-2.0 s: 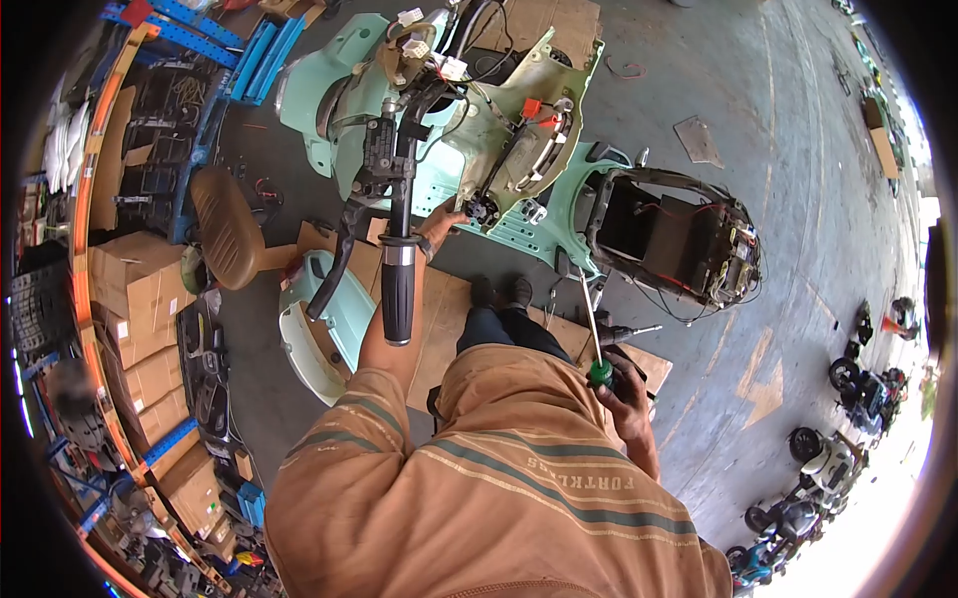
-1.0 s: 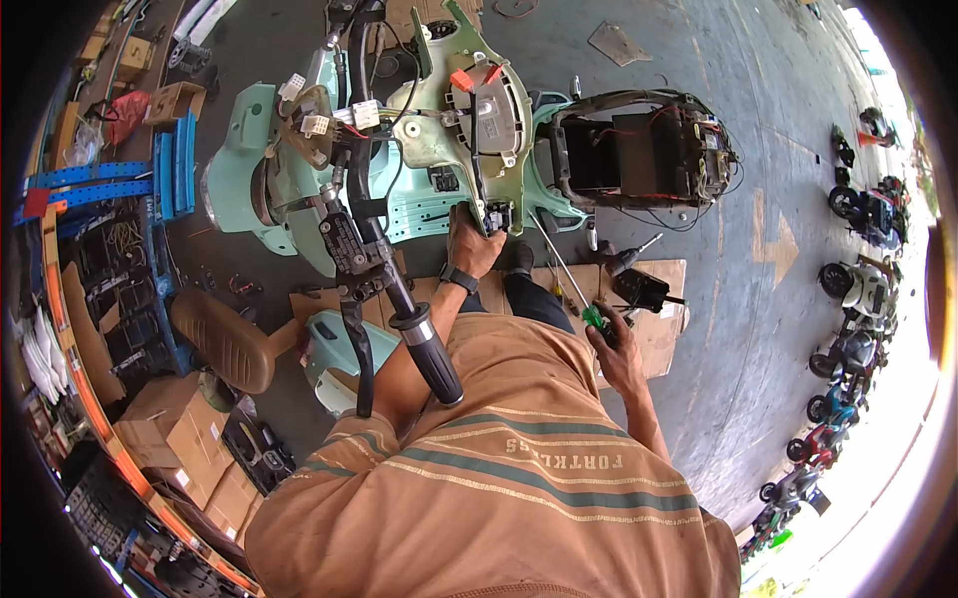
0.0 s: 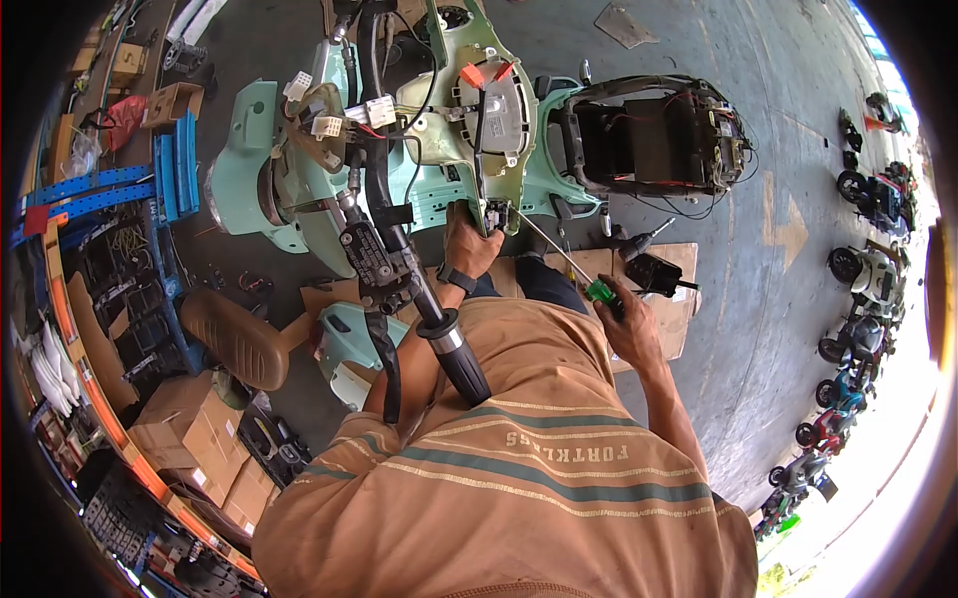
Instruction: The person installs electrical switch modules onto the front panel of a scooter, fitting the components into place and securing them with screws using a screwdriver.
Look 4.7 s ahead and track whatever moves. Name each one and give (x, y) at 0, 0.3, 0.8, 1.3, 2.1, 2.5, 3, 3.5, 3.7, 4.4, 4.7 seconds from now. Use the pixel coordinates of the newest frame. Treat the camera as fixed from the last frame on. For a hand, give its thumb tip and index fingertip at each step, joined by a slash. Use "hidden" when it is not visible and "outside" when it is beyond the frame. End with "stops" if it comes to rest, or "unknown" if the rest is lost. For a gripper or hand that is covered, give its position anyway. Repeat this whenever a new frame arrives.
green and black handled screwdriver: (587, 280) (594, 254) (584, 253) (581, 257) (586, 268) (585, 270) (584, 272) (577, 268) (566, 267) (562, 260) (560, 257)
pale green scooter instrument panel: (481, 117) (483, 117) (479, 125) (480, 126) (477, 126) (478, 124) (477, 127) (475, 131) (475, 134) (466, 135) (467, 133)
left hand: (494, 229)/(476, 212) (490, 230)/(474, 214) (484, 234)/(466, 213) (481, 236)/(464, 219) (484, 235)/(470, 217) (486, 237)/(472, 219) (487, 240)/(470, 219) (477, 243)/(461, 220) (478, 249)/(460, 224) (467, 250)/(454, 229) (464, 245)/(451, 225)
right hand: (600, 304)/(606, 278) (624, 282)/(634, 254) (616, 257)/(622, 269) (627, 251)/(619, 272) (615, 297)/(630, 274) unknown

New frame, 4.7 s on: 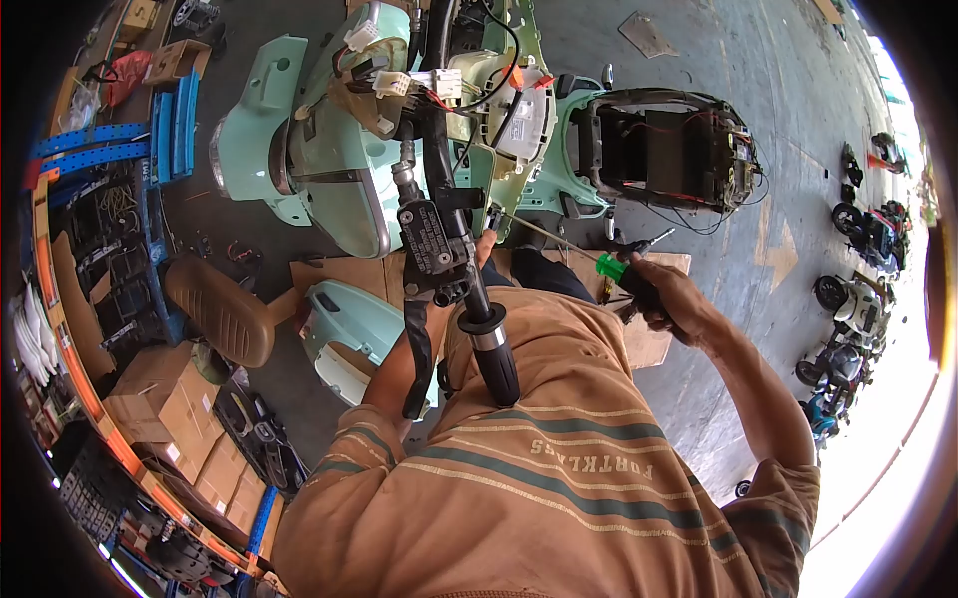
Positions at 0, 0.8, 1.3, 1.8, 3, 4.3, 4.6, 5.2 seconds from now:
green and black handled screwdriver: (594, 259) (593, 263) (595, 266) (591, 267) (644, 313) (646, 312) (635, 297) (571, 267)
small metal screw: hidden hidden hidden hidden hidden (621, 275) (555, 246) (498, 225)
left hand: (493, 235)/(480, 213) (477, 234)/(464, 212) (478, 231)/(464, 208) (476, 230)/(463, 209) (501, 272)/(502, 256) (633, 287)/(622, 243) (500, 261)/(479, 238) (494, 249)/(454, 198)
right hand: (629, 272)/(648, 272) (620, 283)/(634, 290) (618, 289)/(636, 287) (622, 279)/(628, 291) (671, 334)/(669, 324) (662, 332)/(657, 309) (652, 317)/(645, 296) (590, 285)/(586, 268)

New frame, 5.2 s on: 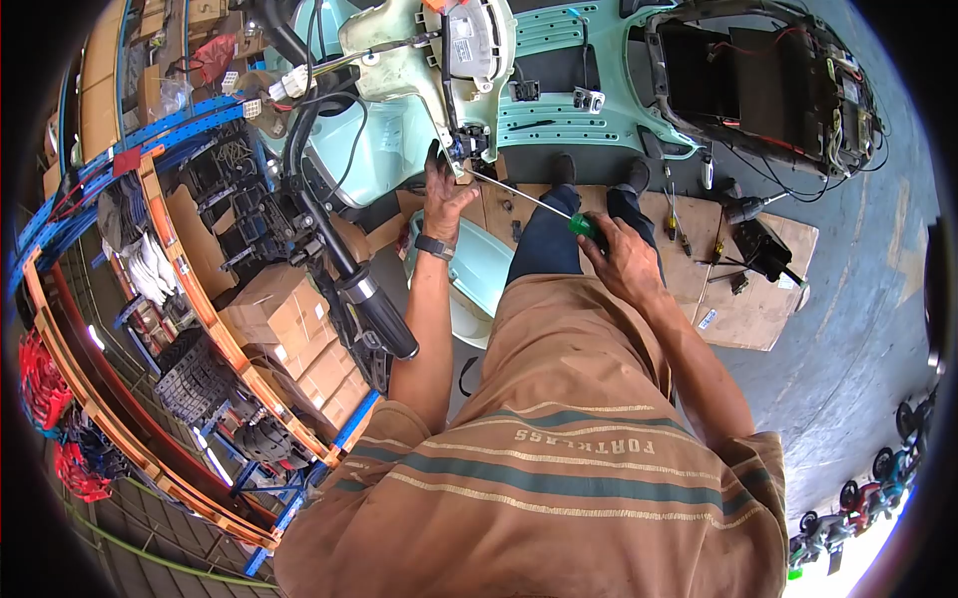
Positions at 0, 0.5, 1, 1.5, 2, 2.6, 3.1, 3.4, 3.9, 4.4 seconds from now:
green and black handled screwdriver: (566, 217) (542, 223) (519, 228) (498, 237) (501, 234) (509, 228) (500, 240) (492, 236) (494, 242) (498, 242)
left hand: (473, 194)/(439, 144) (463, 185)/(445, 148) (465, 181)/(451, 150) (460, 179)/(442, 145) (451, 182)/(439, 141) (450, 174)/(444, 142) (422, 156)/(438, 139) (419, 130)/(450, 120) (418, 135)/(446, 121) (421, 139)/(445, 125)
right hand: (585, 241)/(592, 220) (579, 261)/(582, 225) (549, 263)/(571, 237) (515, 268)/(554, 248) (526, 242)/(536, 272) (524, 265)/(553, 236) (521, 282)/(533, 255) (516, 288)/(521, 249) (507, 275)/(525, 273) (509, 282)/(532, 276)

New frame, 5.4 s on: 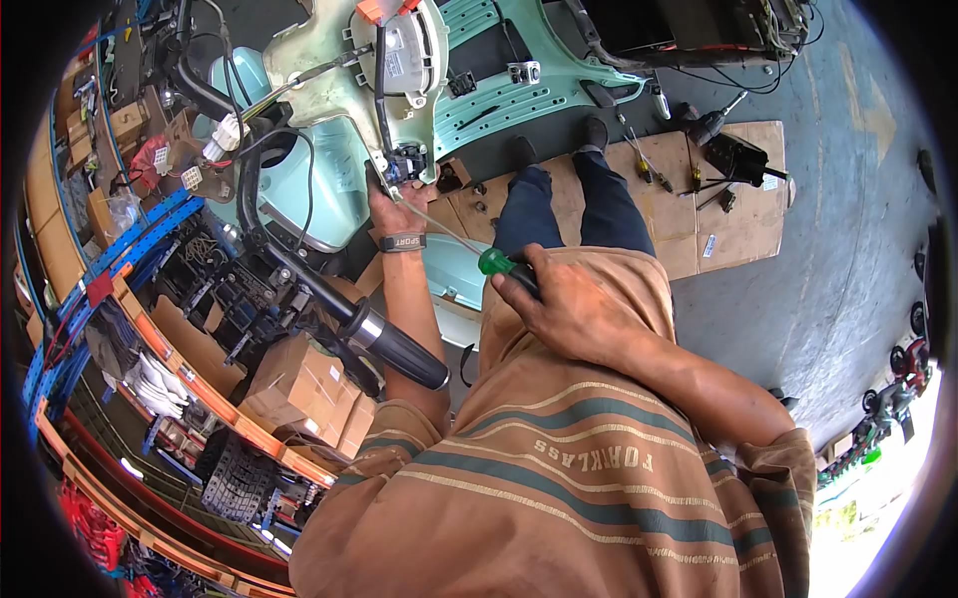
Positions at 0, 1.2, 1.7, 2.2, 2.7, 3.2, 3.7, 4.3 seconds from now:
green and black handled screwdriver: (476, 251) (707, 309) (683, 213) (662, 207) (687, 219) (670, 241) (602, 240) (534, 217)
small metal screw: hidden hidden (579, 125) (503, 179) (514, 190) (517, 211) (481, 191) (433, 159)
left hand: (366, 169)/(388, 147) (578, 89)/(572, 80) (578, 129)/(573, 127) (499, 188)/(508, 171) (510, 197)/(519, 185) (508, 213)/(519, 208) (470, 191)/(482, 187) (437, 167)/(437, 165)
right hand: (501, 283)/(529, 271) (697, 327)/(706, 324) (691, 250)/(704, 226) (697, 237)/(700, 201) (728, 246)/(727, 217) (715, 262)/(707, 233) (636, 268)/(636, 243) (555, 247)/(569, 227)

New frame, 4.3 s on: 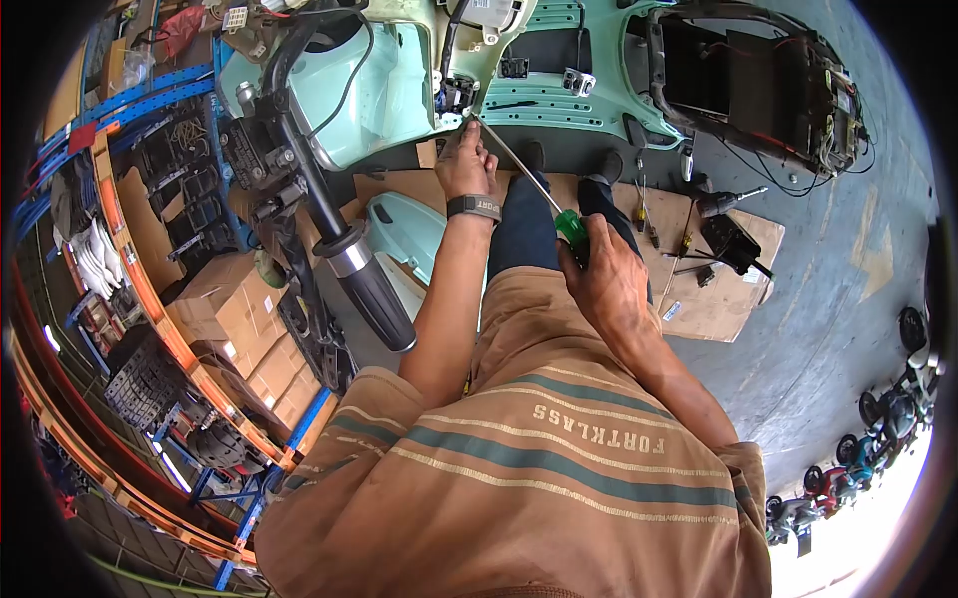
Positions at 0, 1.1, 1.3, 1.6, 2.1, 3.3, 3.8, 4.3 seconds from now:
green and black handled screwdriver: (557, 209) (543, 159) (538, 166) (538, 176) (535, 188) (525, 202) (538, 197) (533, 205)
pale green scooter instrument panel: (463, 21) (463, 21) (463, 21) (470, 0) outside stops
left hand: (473, 126)/(473, 125) (457, 139)/(448, 128) (462, 128)/(458, 112) (466, 119)/(459, 106) (411, 113)/(447, 113) (409, 101)/(455, 114) stops
right hand: (565, 247)/(587, 233) (565, 192)/(581, 166) (556, 192)/(575, 170) (548, 196)/(577, 192) (548, 223)/(575, 210) (562, 214)/(552, 234) (555, 232)/(594, 216) (572, 214)/(555, 250)

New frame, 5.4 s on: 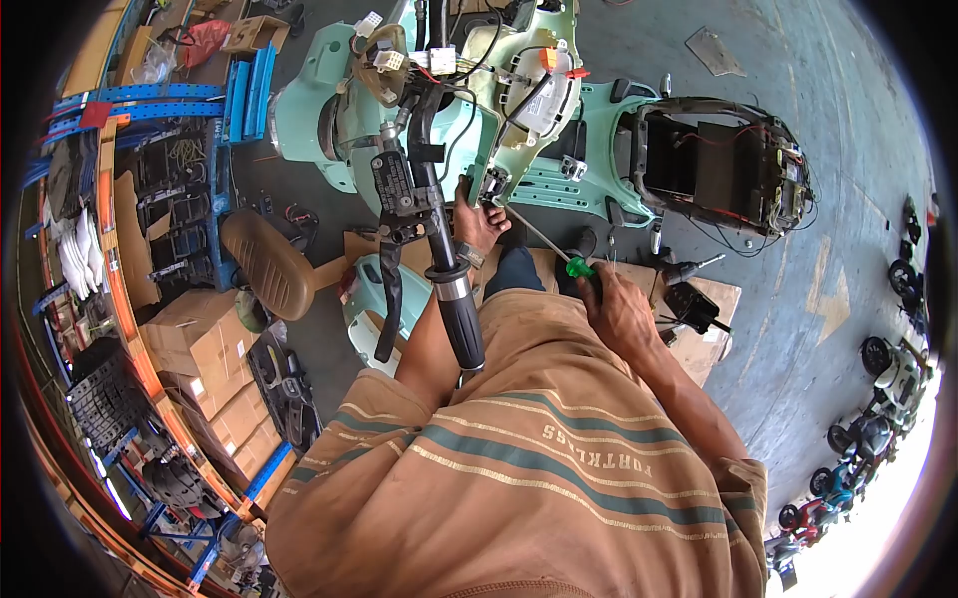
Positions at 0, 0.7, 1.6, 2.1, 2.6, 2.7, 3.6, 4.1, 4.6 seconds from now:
green and black handled screwdriver: (566, 257) (588, 277) (660, 314) (678, 312) (678, 317) (677, 317) (612, 271) (596, 247) (590, 242)
small metal screw: hidden hidden (571, 248) (579, 250) (584, 256) (584, 254) (514, 195) (542, 184) hidden
left hand: (459, 180)/(494, 194) (467, 190)/(500, 201) (564, 244)/(574, 247) (569, 246)/(574, 242) (571, 251)/(577, 249) (570, 250)/(576, 248) (515, 203)/(514, 200) (526, 196)/(500, 175) (526, 204)/(520, 189)
right hand: (583, 286)/(600, 277) (617, 292)/(607, 313) (683, 338)/(684, 328) (699, 339)/(701, 320) (701, 344)/(703, 324) (699, 344)/(702, 325) (630, 305)/(637, 281) (610, 279)/(619, 258) (603, 272)/(617, 255)

